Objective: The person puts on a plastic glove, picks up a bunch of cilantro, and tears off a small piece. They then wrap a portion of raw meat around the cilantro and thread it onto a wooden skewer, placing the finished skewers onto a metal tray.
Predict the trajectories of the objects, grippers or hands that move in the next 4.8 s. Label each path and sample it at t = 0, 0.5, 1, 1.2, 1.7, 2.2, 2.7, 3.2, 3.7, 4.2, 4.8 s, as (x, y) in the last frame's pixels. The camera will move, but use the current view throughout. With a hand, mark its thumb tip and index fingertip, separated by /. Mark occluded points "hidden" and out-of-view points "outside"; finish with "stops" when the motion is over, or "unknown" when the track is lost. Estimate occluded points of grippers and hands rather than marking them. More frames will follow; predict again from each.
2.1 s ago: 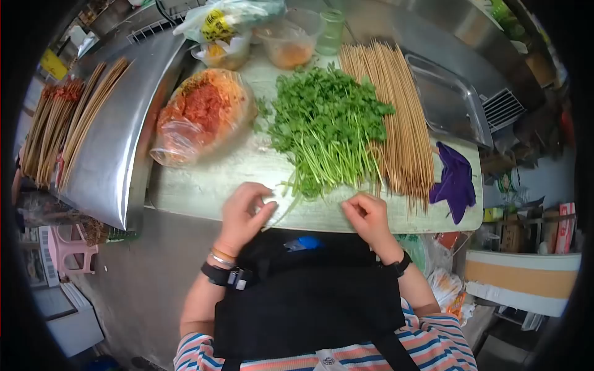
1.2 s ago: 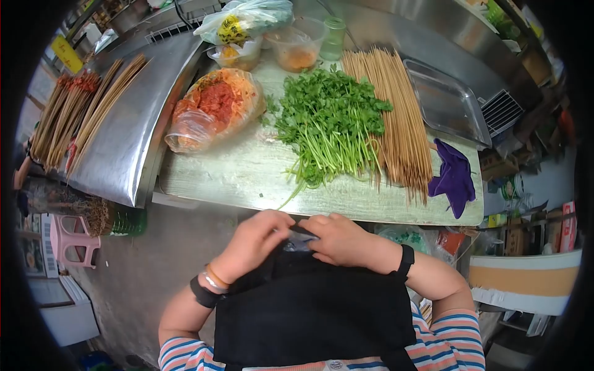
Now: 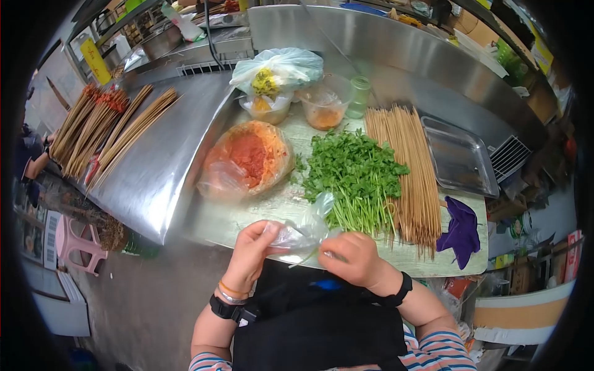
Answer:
clear plastic glove: (302, 232) (296, 226) (302, 212) (307, 199) (317, 197) (306, 184) (173, 41) (333, 151) (328, 204) (354, 203) (351, 228)
left hand: (270, 224)/(278, 221) (255, 202)/(266, 196) (293, 180)/(298, 153) (294, 158)/(304, 141) (299, 180)/(321, 138) (286, 165)/(287, 169) outside (336, 110)/(331, 105) (335, 146)/(328, 147) (343, 172)/(355, 160) (362, 258)/(379, 249)
right hand: (331, 261)/(326, 257) (349, 254)/(350, 241) (304, 187)/(308, 179) (337, 158)/(328, 167) (336, 178)/(336, 179) (335, 176)/(333, 166) (370, 249)/(367, 246) (354, 168)/(345, 151) (358, 156)/(357, 163) (381, 175)/(362, 173) (380, 241)/(366, 243)

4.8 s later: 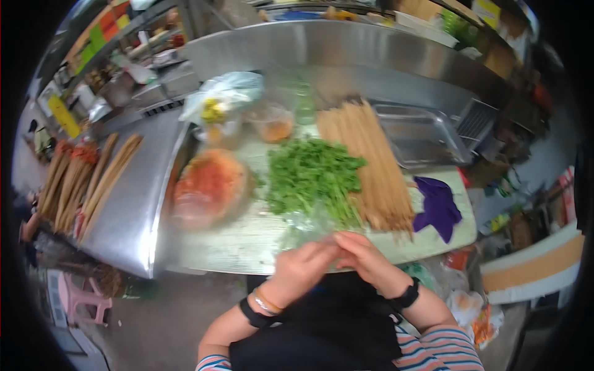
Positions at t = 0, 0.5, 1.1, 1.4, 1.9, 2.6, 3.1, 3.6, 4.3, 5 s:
clear plastic glove: (308, 230) (309, 259) (242, 239) (278, 240) (279, 221) (264, 218) (247, 249) (235, 223) (260, 205) (237, 224)
left hand: (325, 257)/(337, 245) (312, 265)/(292, 209) (231, 212)/(239, 206) (262, 212)/(264, 207) (241, 215)/(233, 202) (248, 234)/(243, 227) (230, 259)/(209, 250) (220, 278)/(197, 257) (262, 236)/(258, 204) (191, 227)/(225, 189)
right hand: (339, 237)/(329, 241) (317, 254)/(309, 249) (309, 197)/(298, 196) (313, 203)/(297, 215) (307, 221)/(312, 222) (288, 211)/(295, 209) (280, 251)/(289, 241) (273, 278)/(278, 270) (254, 262)/(255, 251) (245, 280)/(249, 273)

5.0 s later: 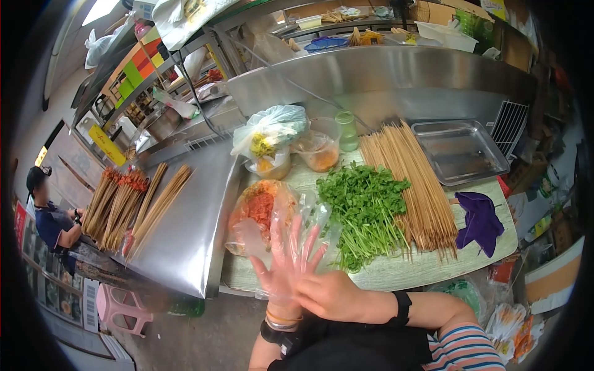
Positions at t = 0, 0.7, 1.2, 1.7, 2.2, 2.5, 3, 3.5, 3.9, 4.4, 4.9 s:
clear plastic glove: (292, 250) (269, 276) (288, 303) (217, 287) (227, 282) (231, 280) (304, 280) (316, 282) (302, 283) (222, 282) (203, 225)
sauce-stained plastic glove: (247, 235) (247, 235) (247, 235) (247, 235) (247, 235) (247, 235) (247, 235) (247, 235) (247, 235) (247, 235) (239, 217)
left hand: (251, 254)/(281, 219) (236, 263)/(272, 235) (291, 310)/(337, 294) (237, 271)/(234, 262) (243, 266)/(243, 257) (244, 262)/(248, 250) (299, 253)/(329, 243) (325, 266)/(349, 246) (307, 267)/(334, 244) (240, 272)/(239, 254) (222, 205)/(221, 207)
right hand: (298, 299)/(302, 293) (328, 280)/(321, 278) (323, 295)/(316, 293) (330, 284)/(330, 286) (336, 279)/(336, 283) (336, 279)/(336, 282) (336, 251)/(319, 239) (356, 237)/(342, 243) (351, 231)/(337, 243) (360, 242)/(349, 256) (350, 249)/(345, 265)

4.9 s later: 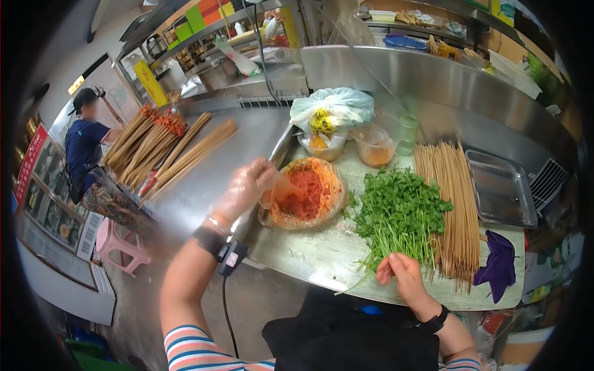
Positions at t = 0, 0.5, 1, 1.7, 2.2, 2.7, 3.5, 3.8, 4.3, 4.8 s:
clear plastic glove: (246, 188) (246, 167) (235, 189) hidden hidden hidden hidden hidden hidden hidden
sauce-stained plastic glove: (280, 188) (283, 173) (303, 177) (270, 183) (272, 187) (280, 188) (290, 187) (290, 192) (298, 192) (299, 190)
left hand: (273, 173)/(271, 175) (270, 140)/(270, 148) (253, 167)/(261, 158) (261, 156)/(277, 151) (256, 162)/(293, 158) (253, 163)/(280, 156) (278, 163)/(283, 158) (285, 165)/(290, 160) (292, 170)/(304, 165) (300, 168)/(307, 162)
right hand: (392, 255)/(380, 270) (299, 177)/(305, 177) (293, 159)/(301, 159) (281, 199)/(284, 198) (286, 220)/(288, 216) (310, 226)/(312, 223) (294, 243)/(298, 238) (294, 244)/(298, 240) (300, 248)/(301, 241) (319, 232)/(312, 233)

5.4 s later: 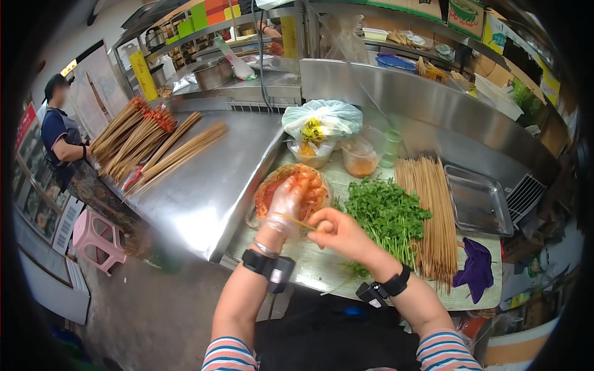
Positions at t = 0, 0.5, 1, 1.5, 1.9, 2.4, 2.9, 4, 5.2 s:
sauce-stained plastic glove: (289, 198) (277, 207) (284, 205) (282, 197) (289, 232) (305, 261) (304, 248) (304, 253) (323, 252)
plastic-lined bowl of raw meat: (292, 198) (292, 198) (292, 198) (301, 197) (298, 202) (312, 229) (311, 226) (308, 228) (306, 230)
cilantro sprig: hidden hidden hidden hidden hidden (383, 222) (415, 211) (406, 214) (362, 238)
left hand: (305, 180)/(312, 175) (249, 183)/(281, 162) (261, 180)/(283, 170) (299, 183)/(300, 182) (307, 232)/(301, 229) (323, 253)/(323, 242) (314, 239)/(318, 230) (316, 246)/(321, 236) (348, 256)/(348, 243)
right hand: (314, 234)/(312, 221) (328, 229)/(320, 213) (304, 259)/(309, 253) (319, 250)/(319, 250) (383, 275)/(384, 273) (381, 230)/(386, 228) (413, 205)/(413, 210) (401, 210)/(399, 214) (372, 242)/(367, 233)

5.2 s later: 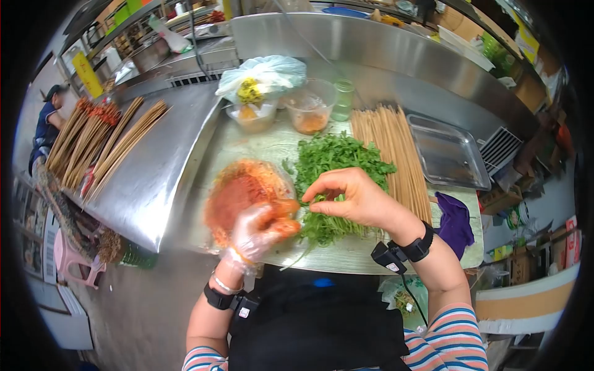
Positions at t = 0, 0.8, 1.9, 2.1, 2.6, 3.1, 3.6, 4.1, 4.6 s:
sauce-stained plastic glove: (263, 227) (236, 226) (224, 208) (224, 203) (207, 211) (216, 217) (229, 233) (230, 224) (232, 224)
cilantro sprig: (304, 206) (270, 211) (315, 227) (318, 226) (308, 229) (286, 230) (259, 221) (258, 208) (262, 206)
left hand: (292, 228)/(291, 213) (255, 210)/(255, 202) (244, 206)/(237, 203) (241, 200)/(235, 199) (223, 200)/(228, 193) (231, 204)/(235, 196) (249, 216)/(256, 208) (247, 213)/(247, 206) (251, 212)/(252, 204)
right hand: (317, 210)/(309, 199) (281, 214)/(278, 184) (321, 217)/(321, 211) (327, 217)/(327, 211) (312, 223)/(312, 216) (291, 226)/(291, 220) (265, 215)/(263, 208) (368, 161)/(371, 155) (412, 168)/(416, 174)

